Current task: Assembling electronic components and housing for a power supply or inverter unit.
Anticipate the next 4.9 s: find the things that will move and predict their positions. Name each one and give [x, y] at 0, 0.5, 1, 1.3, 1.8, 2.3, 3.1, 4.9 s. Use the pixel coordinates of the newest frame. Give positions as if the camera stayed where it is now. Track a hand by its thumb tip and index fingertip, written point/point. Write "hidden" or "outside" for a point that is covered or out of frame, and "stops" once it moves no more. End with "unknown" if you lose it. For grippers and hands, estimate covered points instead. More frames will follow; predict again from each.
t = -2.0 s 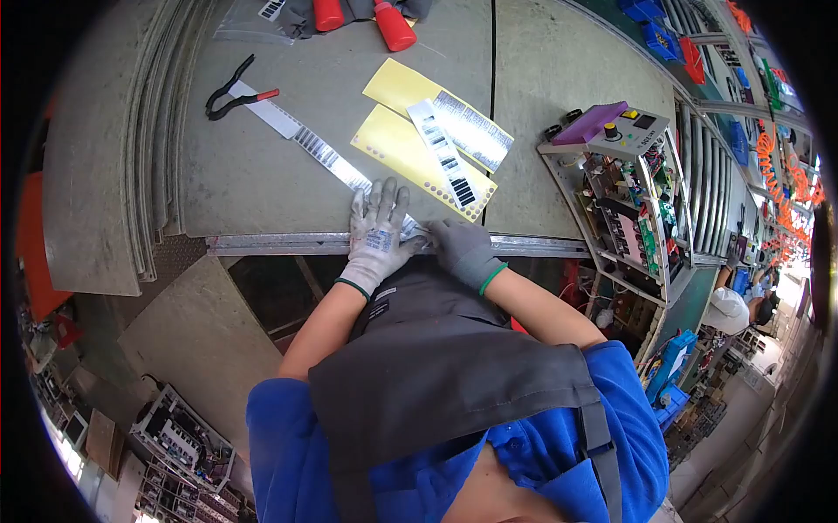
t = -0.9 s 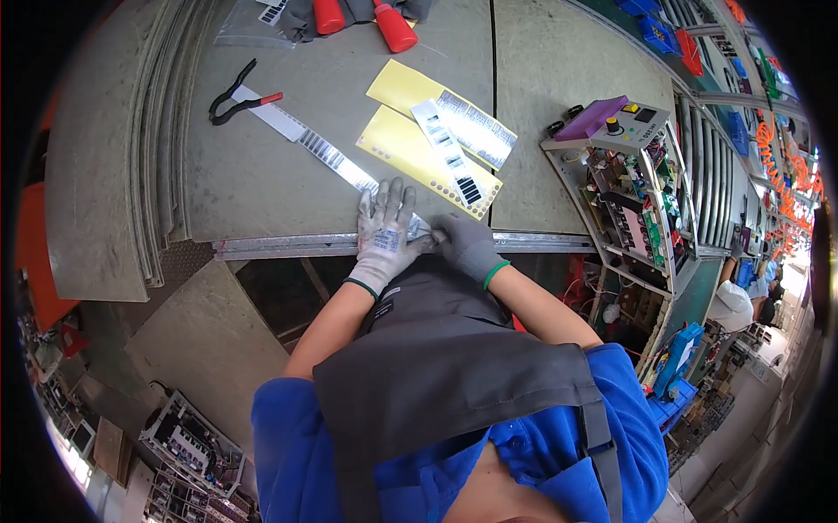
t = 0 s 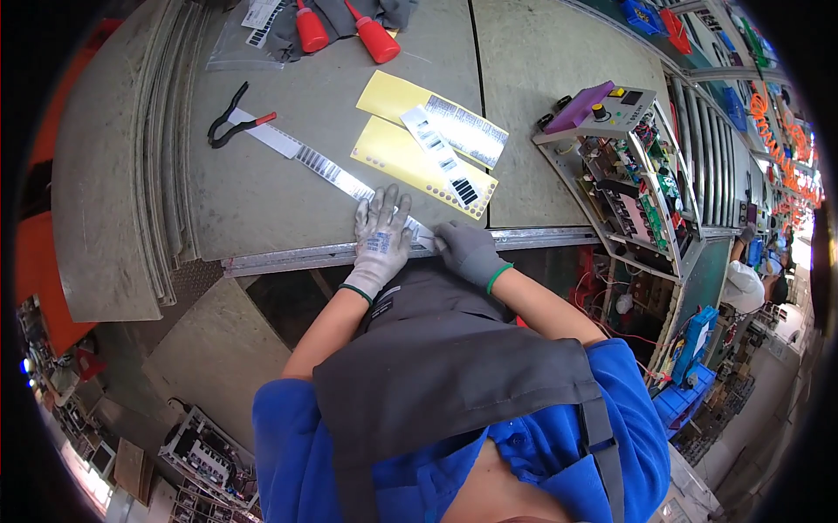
open-frame inverter unit with purple front panel: [626, 183] [626, 183] [626, 183] [626, 183] [626, 183] [626, 183] [645, 200] [630, 185]
thin metal label-picking tool: hidden hidden hidden [602, 43] outside [644, 15] [667, 231] hidden
small barcode sticker: hidden [426, 236] [516, 112] [585, 21] outside [636, 3] [671, 225] hidden
left hand: [405, 232]/[405, 198] [407, 232]/[406, 195] [405, 232]/[403, 199] [399, 228]/[392, 194] [410, 211]/[368, 185] [406, 205]/[367, 178] [699, 201]/[699, 191] [716, 203]/[712, 176]
right hand: [439, 240]/[440, 236] [432, 236]/[433, 234] [440, 216]/[441, 217] [602, 50]/[605, 51] outside [656, 28]/[652, 26] [665, 240]/[664, 234] [621, 278]/[616, 278]

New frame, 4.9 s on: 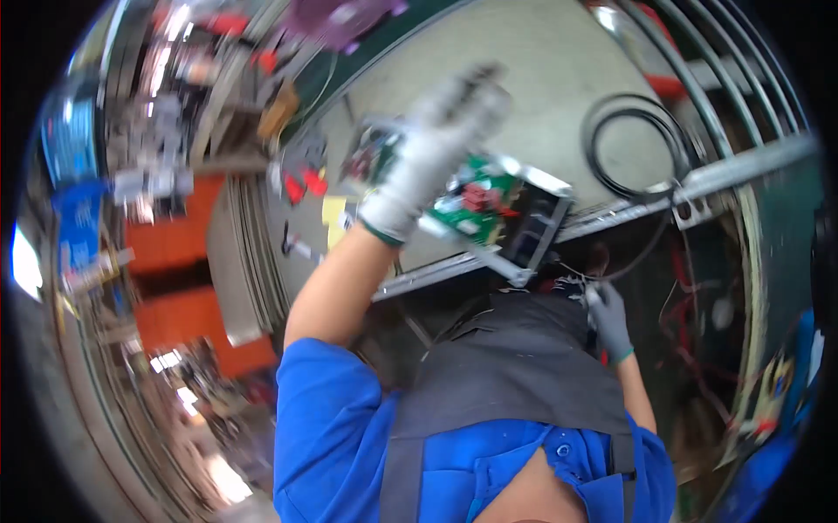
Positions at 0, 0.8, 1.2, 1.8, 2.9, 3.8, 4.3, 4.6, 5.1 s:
open-frame inverter unit with purple front panel: [471, 203] [471, 203] [471, 203] [471, 203] [460, 168] [486, 207] [469, 185] [476, 160] [488, 133]
thin metal label-picking tool: hidden [363, 236] [361, 235] [361, 236] hidden [499, 200] [496, 205] [435, 216] [378, 227]
small black sticker: hidden hidden hidden [360, 238] hidden [484, 203] [482, 195] hidden hidden
left hand: [483, 134]/[482, 96] [389, 260]/[373, 244] [390, 261]/[377, 249] [391, 261]/[379, 247] [365, 138]/[390, 126] [496, 216]/[475, 211] [470, 206]/[465, 205] [486, 184]/[468, 188] [378, 224]/[363, 212]
right hand: [589, 290]/[585, 292] [365, 239]/[370, 234] [363, 238]/[370, 234] [362, 236]/[369, 232] [586, 197]/[579, 186] [513, 207]/[515, 194] [512, 207]/[516, 194] [590, 235]/[584, 223] [384, 234]/[387, 225]

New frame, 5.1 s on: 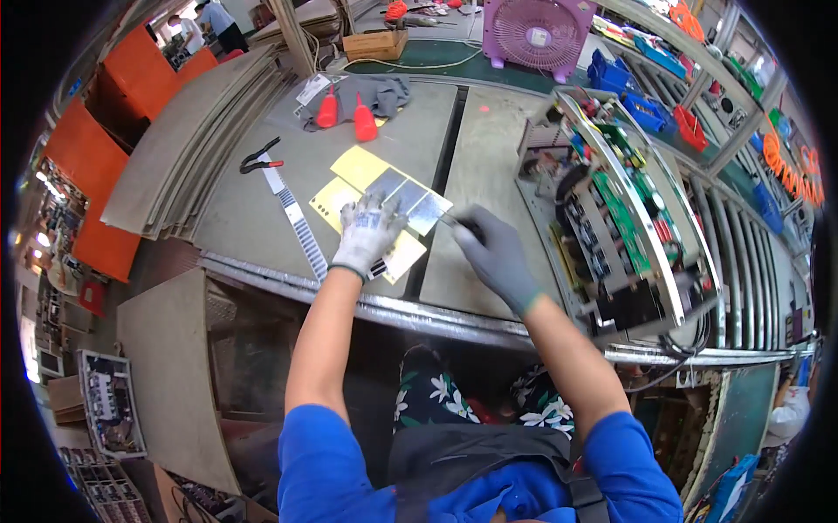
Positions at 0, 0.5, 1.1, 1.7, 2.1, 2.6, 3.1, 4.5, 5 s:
open-frame inverter unit with purple front panel: [615, 216] [615, 216] [615, 216] [615, 216] [595, 226] [553, 225] [542, 222] [528, 208] [530, 204]
thin metal label-picking tool: [452, 220] [414, 190] [416, 194] hidden hidden hidden hidden hidden hidden
silver rating label: [389, 187] [393, 186] [404, 195] [429, 233] [628, 381] [606, 316] [611, 317] [609, 308] [603, 302]
left hand: [406, 220]/[396, 194] [405, 211]/[395, 200] [397, 188]/[389, 184] [412, 271]/[425, 257] [678, 307]/[686, 275] [685, 251]/[675, 232] [686, 247]/[690, 225] [668, 280]/[685, 224] [565, 314]/[548, 261]
right hand: [459, 233]/[460, 226] [419, 191]/[421, 188] [419, 196]/[422, 189] [452, 246]/[439, 260] [634, 384]/[638, 373] [624, 312]/[622, 296] [629, 313]/[628, 301] [615, 321]/[604, 318] [631, 322]/[622, 318]

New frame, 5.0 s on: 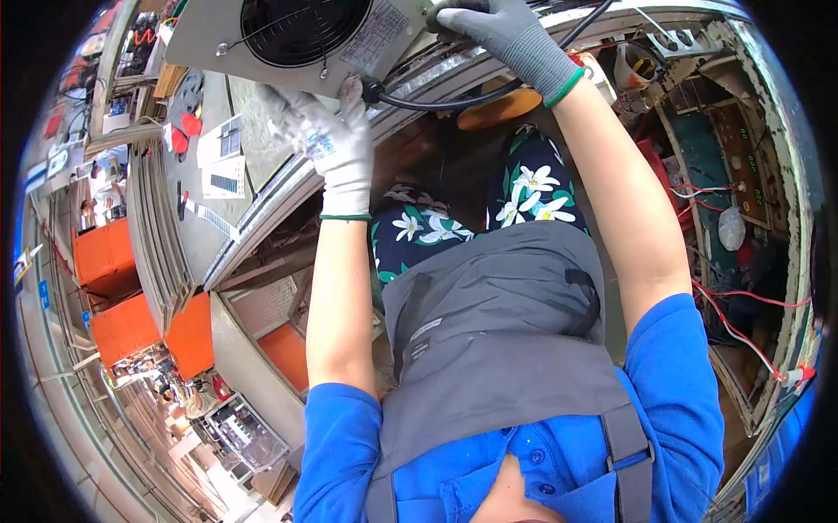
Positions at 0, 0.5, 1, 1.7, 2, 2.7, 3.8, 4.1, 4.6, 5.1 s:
open-frame inverter unit with purple front panel: [301, 37] [296, 42] [282, 38] [317, 32] outside outside outside outside outside outside
coiled black power cord: [478, 101] [478, 101] [478, 101] [478, 101] outside outside outside outside outside outside
silver rating label: [375, 35] [370, 44] [366, 42] [377, 56] outside outside outside outside outside outside
left hand: [362, 85]/[269, 80] [343, 85]/[318, 81] [347, 80]/[314, 81] [338, 97]/[323, 98] [115, 58]/[173, 42] [126, 39]/[146, 24] [125, 33]/[140, 33] [115, 35]/[140, 33] [100, 55]/[138, 51] [112, 54]/[138, 42]
right hand: [440, 16]/[440, 22] outside [395, 13]/outside outside unknown

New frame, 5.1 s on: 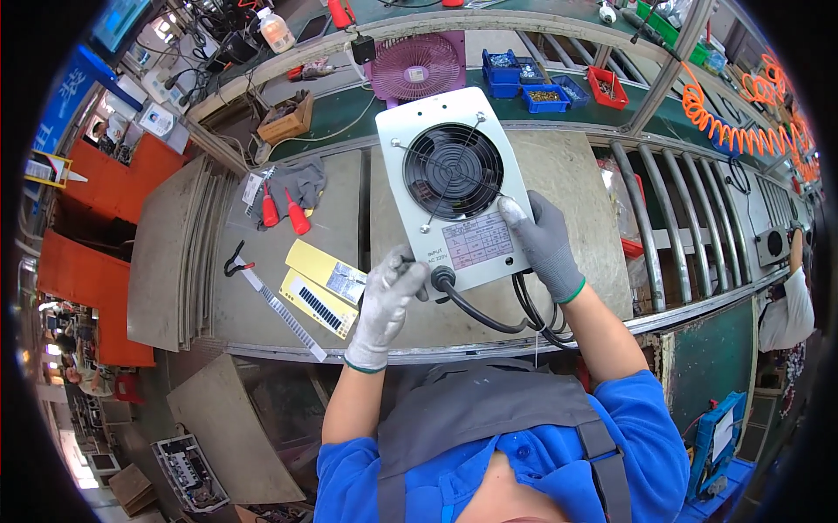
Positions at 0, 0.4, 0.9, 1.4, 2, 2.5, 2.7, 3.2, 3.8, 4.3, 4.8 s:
open-frame inverter unit with purple front panel: [454, 190] [451, 189] [436, 192] [425, 192] [432, 188] [442, 201] [459, 218] [480, 237] [516, 255] [488, 309] [481, 301]
coiled black power cord: [540, 316] [539, 315] [531, 313] [531, 310] [532, 311] [579, 300] [588, 283] [586, 271] [585, 252] stops
small black sticker: hidden hidden hidden hidden hidden [409, 116] [423, 132] hidden hidden hidden hidden
silver rating label: [478, 241] [475, 241] [463, 239] [450, 237] [451, 237] [473, 250] [498, 266] hidden hidden hidden hidden
left hand: [413, 251]/[428, 261] [393, 227]/[421, 254] [392, 222]/[411, 248] [372, 220]/[396, 245] [391, 214]/[407, 247] [399, 233]/[419, 276] [432, 271]/[443, 297] [551, 325]/[547, 323] [435, 163]/[437, 161] [391, 228]/[416, 224] [389, 279]/[381, 256]
right hand: [500, 201]/[506, 214] [498, 204]/[504, 215] [491, 203]/[495, 216] [489, 233]/[492, 222] [545, 223]/[510, 215] [587, 264]/[601, 237] [558, 278]/[575, 240] [599, 259]/[611, 248] [620, 279]/[606, 265] [577, 334]/[557, 323] [568, 309]/[551, 302]

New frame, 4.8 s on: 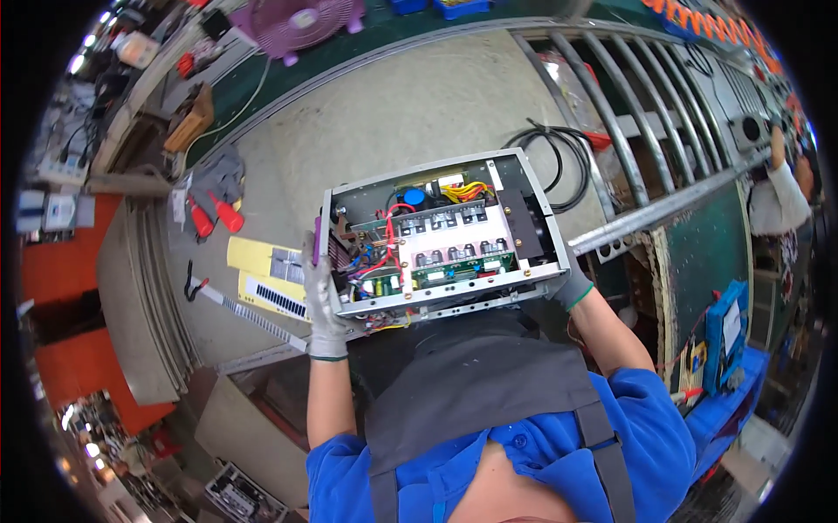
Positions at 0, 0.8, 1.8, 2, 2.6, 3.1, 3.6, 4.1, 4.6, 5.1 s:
open-frame inverter unit with purple front panel: [443, 238] [491, 244] [441, 260] [441, 260] [441, 260] [441, 260] [441, 260] [438, 265] stops
red glue squeeze bottle: [228, 217] [223, 221] [322, 224] [269, 224] [234, 212] stops
red glue squeeze bottle: [200, 220] [200, 220] [200, 220] [200, 220] [208, 210] [221, 270] [598, 218] [606, 222] [360, 256] [364, 259]
left hand: [327, 255]/[315, 230] [244, 226]/[226, 235] [329, 243]/[307, 210] [282, 231]/[267, 221] [222, 214]/[205, 214] [234, 273]/[232, 255] [375, 298]/[364, 272] [355, 269]/[315, 246] [360, 267]/[320, 240] [359, 268]/[319, 240]
right hand: [542, 226]/[520, 222] [563, 205]/[561, 199] [379, 265]/[379, 211] [401, 251]/[400, 215] [410, 287]/[425, 261] [331, 292]/[331, 265] [594, 225]/[597, 182] [616, 220]/[622, 207] [374, 261]/[379, 244] [375, 264]/[380, 249]

